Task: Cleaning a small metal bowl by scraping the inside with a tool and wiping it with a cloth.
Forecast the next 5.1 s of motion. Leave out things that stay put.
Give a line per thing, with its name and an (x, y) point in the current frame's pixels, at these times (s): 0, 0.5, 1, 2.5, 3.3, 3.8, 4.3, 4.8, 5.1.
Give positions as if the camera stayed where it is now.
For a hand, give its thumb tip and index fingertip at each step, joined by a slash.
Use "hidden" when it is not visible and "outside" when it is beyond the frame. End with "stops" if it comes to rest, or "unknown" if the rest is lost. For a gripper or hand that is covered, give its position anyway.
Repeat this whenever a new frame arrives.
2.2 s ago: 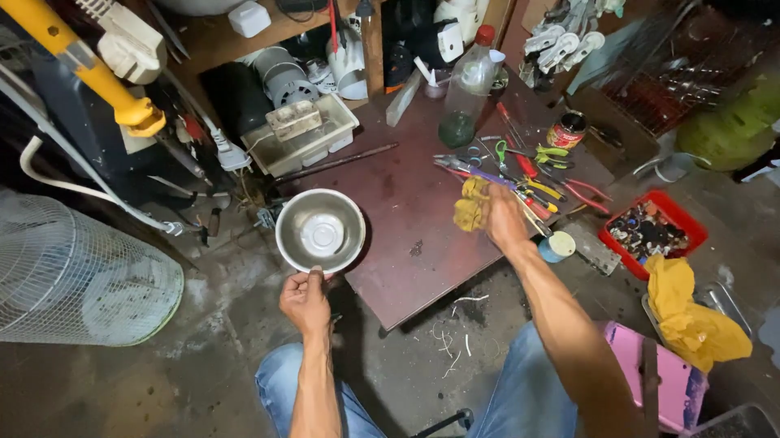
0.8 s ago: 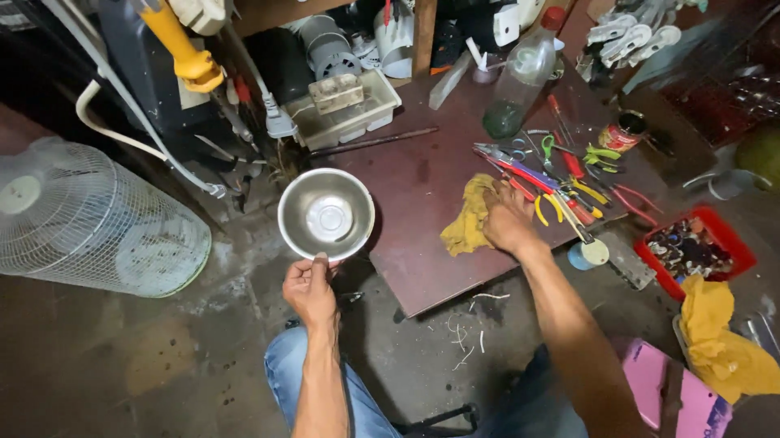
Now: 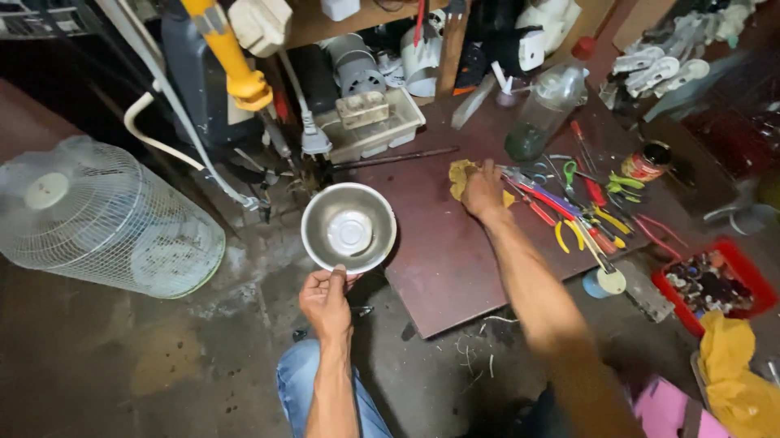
small metal bowl: (349, 229) (346, 230) (340, 232) (356, 240) (425, 248) (439, 259) (446, 272) (455, 266) (454, 268)
small yellow rag: (464, 180) (429, 243) (462, 222) (513, 299) (499, 303) (464, 251) (482, 284) (484, 248) (477, 292)
left hand: (344, 269)/(340, 274) (340, 272)/(336, 277) (334, 275)/(329, 280) (341, 274)/(341, 285) (403, 281)/(399, 283) (410, 282)/(405, 287) (436, 314)/(429, 321) (417, 274)/(415, 290) (418, 289)/(417, 303)
right hand: (470, 190)/(471, 171) (424, 250)/(418, 250) (475, 219)/(467, 209) (529, 243)/(540, 233) (495, 285)/(494, 270) (459, 235)/(468, 231) (485, 265)/(484, 271) (477, 242)/(491, 240) (489, 276)/(498, 286)

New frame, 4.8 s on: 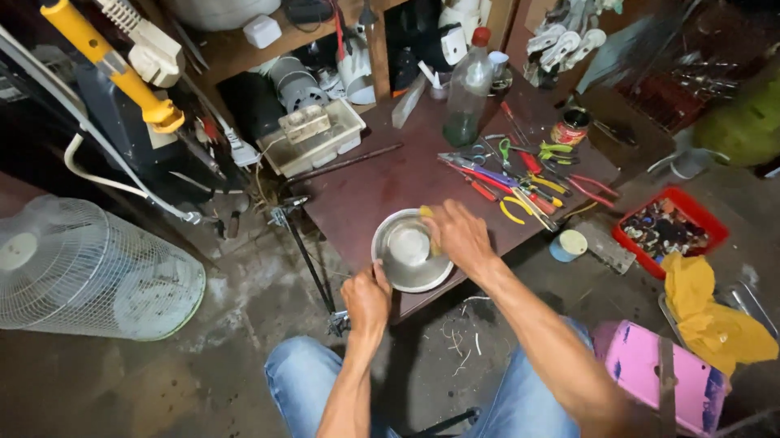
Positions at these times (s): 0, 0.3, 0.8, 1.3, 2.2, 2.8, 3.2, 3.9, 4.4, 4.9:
small metal bowl: (411, 251) (411, 253) (405, 243) (404, 243) (397, 247) (400, 239) (404, 237) (415, 251) (399, 247) (424, 244)
small yellow rag: (430, 229) (436, 272) (429, 225) (431, 259) (421, 279) (413, 227) (412, 215) (397, 219) (408, 272) (404, 249)
left hand: (376, 264)/(378, 279) (381, 278)/(384, 292) (373, 257)/(376, 279) (387, 275)/(391, 293) (374, 271)/(380, 283) (381, 255)/(377, 252) (382, 256)/(373, 247) (386, 260)/(381, 252) (382, 282)/(374, 272) (395, 271)/(387, 259)
right hand: (422, 223)/(437, 220) (443, 254)/(454, 262) (420, 222)/(440, 224) (430, 240)/(441, 251) (422, 255)/(431, 266) (412, 227)/(417, 217) (415, 239)/(413, 237) (400, 218)/(393, 201) (422, 272)/(432, 276) (401, 255)/(404, 243)

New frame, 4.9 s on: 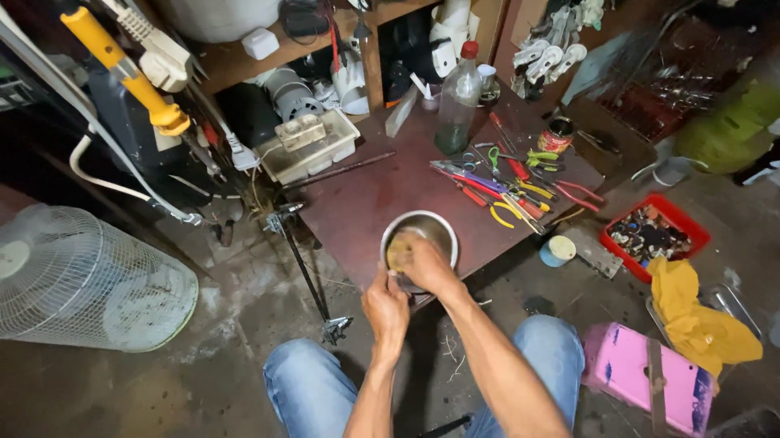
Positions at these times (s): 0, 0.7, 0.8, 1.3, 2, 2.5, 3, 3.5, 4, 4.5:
small yellow rag: (400, 253) (407, 254) (415, 249) (427, 239) (463, 220) (462, 238) (476, 225) (487, 223) stops
clear plastic bottle with red cap: (458, 100) (458, 100) (458, 100) (458, 100) (458, 100) (458, 100) (458, 100) (458, 100) (473, 70) (507, 36)
left hand: (391, 274)/(383, 263) (394, 270)/(391, 263) (401, 272)/(394, 266) (391, 250)/(380, 258) (388, 247)/(388, 260) (463, 237)/(461, 241) (459, 258)/(447, 220) (357, 253)/(328, 247) (357, 246)/(329, 248) (360, 245)/(330, 245)
right hand: (397, 259)/(400, 247) (399, 232)/(398, 228) (419, 228)/(426, 224) (416, 225)/(429, 216) (457, 231)/(460, 212) (467, 233)/(462, 216) (486, 225)/(489, 209) (466, 158)/(504, 129) (453, 95)/(488, 64) (483, 71)/(527, 31)

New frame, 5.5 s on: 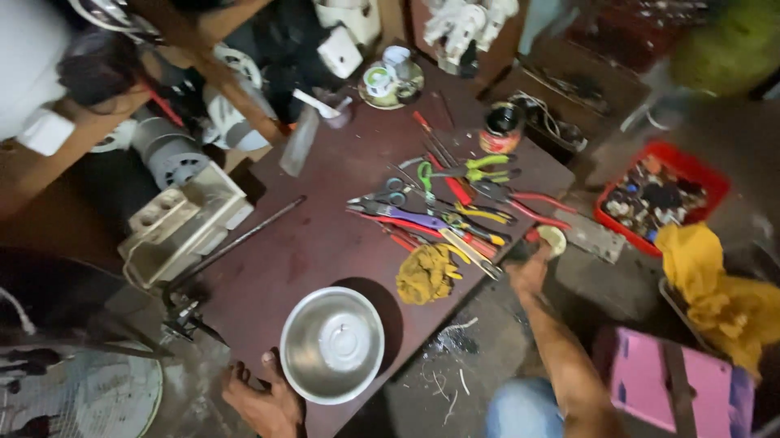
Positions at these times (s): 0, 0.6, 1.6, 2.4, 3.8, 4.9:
small red tin can: (501, 128) (501, 128) (501, 128) (336, 200) (281, 265) (281, 265)
bunch of green and red handled pliers: (508, 186) (508, 186) (508, 186) (508, 186) (495, 142) (519, 205)
left hand: (266, 352)/(234, 364) (259, 356)/(235, 366) (249, 365)/(229, 372) (254, 365)/(230, 371) (251, 365)/(232, 376) (256, 363)/(234, 375)
right hand: (507, 260)/(541, 238) (525, 320)/(537, 330) (472, 166)/(528, 130) (316, 229)/(337, 159) (495, 158)/(493, 164) (517, 236)/(537, 234)

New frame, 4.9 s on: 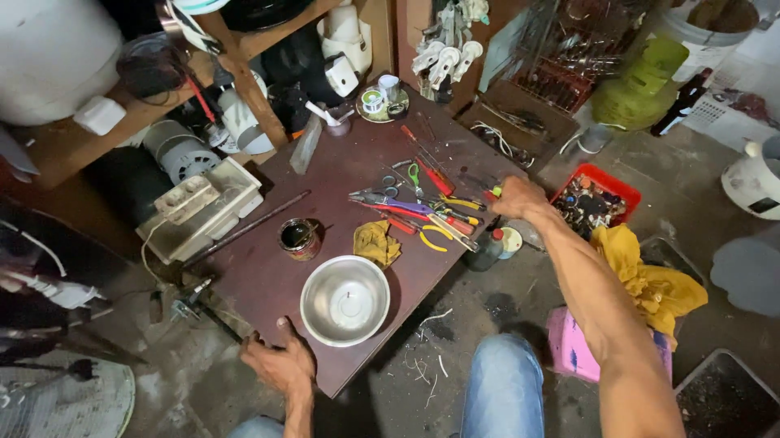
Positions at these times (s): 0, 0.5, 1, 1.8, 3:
bunch of green and red handled pliers: (491, 193) (429, 257) (404, 294) (608, 333) (640, 338)
pink plastic box: (603, 347) (603, 347) (603, 347) (603, 347) (591, 330)
left hand: (281, 318)/(255, 336) (276, 333)/(266, 331) (273, 361)/(275, 353) (299, 341)/(282, 348) (294, 348)/(284, 357)
right hand: (493, 211)/(507, 209) (439, 279)/(443, 240) (416, 316)/(426, 278) (590, 344)/(597, 352) (626, 357)/(632, 358)

